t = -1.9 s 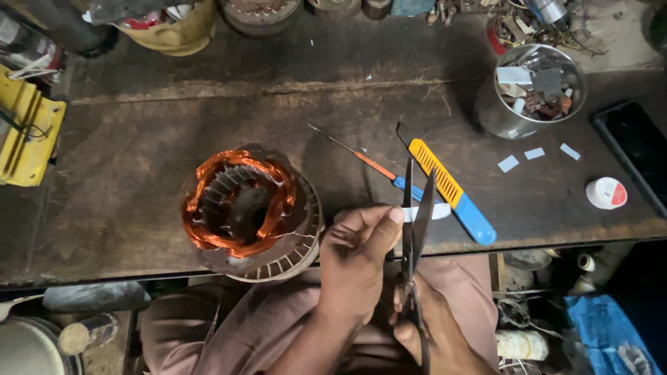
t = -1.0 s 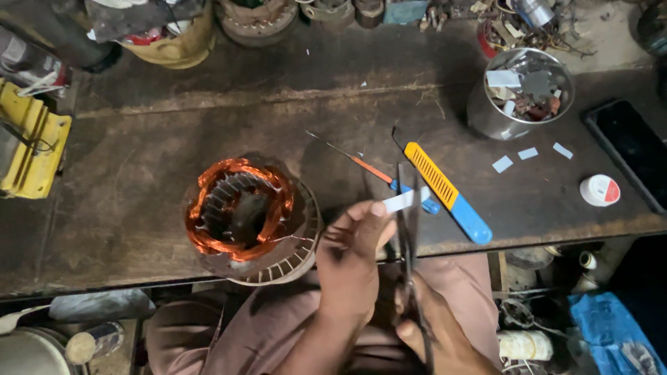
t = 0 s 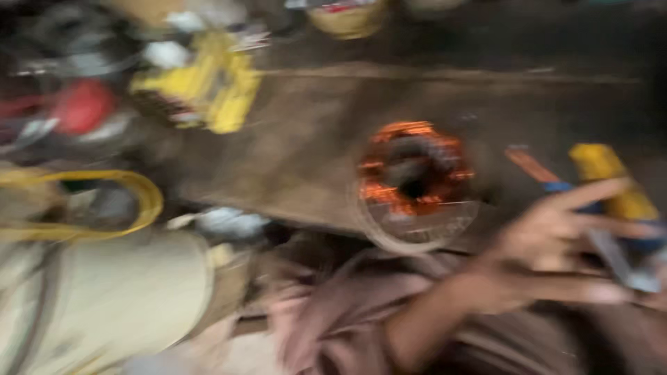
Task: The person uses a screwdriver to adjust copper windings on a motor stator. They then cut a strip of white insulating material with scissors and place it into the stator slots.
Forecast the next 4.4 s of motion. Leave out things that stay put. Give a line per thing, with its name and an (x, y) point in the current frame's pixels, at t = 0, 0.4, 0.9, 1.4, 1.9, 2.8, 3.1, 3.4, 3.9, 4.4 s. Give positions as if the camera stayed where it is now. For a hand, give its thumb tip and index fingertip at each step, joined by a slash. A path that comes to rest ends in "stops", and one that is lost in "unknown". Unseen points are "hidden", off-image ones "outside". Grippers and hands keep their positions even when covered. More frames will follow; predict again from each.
large dark metal scissors: outside outside outside (611, 337) (565, 296) (552, 297) (564, 278) (538, 216) (581, 261) (581, 261)
white insulating paper strip: (651, 223) outside (642, 234) (611, 207) (596, 214) (556, 215) (550, 284) hidden hidden hidden
left hand: (607, 301)/(606, 229) (651, 280)/(646, 264) (610, 237)/(610, 233) (589, 205)/(592, 207) (584, 211)/(591, 213) (561, 217)/(566, 217) (521, 266)/(510, 242) (481, 279)/(426, 214) (454, 307)/(335, 193) (453, 197)/(399, 120)

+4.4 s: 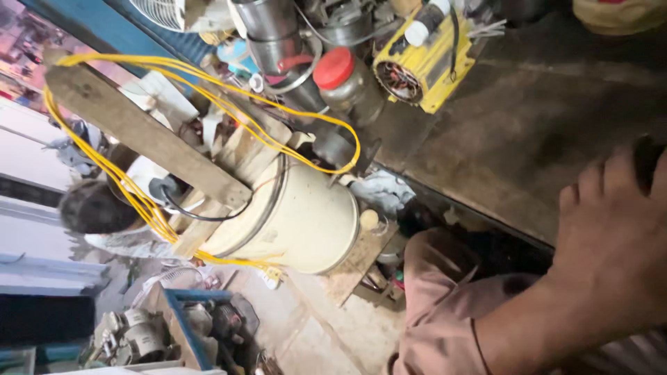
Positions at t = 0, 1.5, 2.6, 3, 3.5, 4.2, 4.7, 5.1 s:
motor stator with copper windings: hidden outside (653, 221) outside (662, 249) (658, 248) (655, 249) (660, 246)
left hand: outside/(639, 152) outside outside/(665, 133) outside (641, 346)/(646, 174) (642, 320)/(654, 185) (640, 317)/(660, 195) (635, 315)/(660, 195)
right hand: (608, 327)/(609, 296) outside outside outside outside outside outside outside

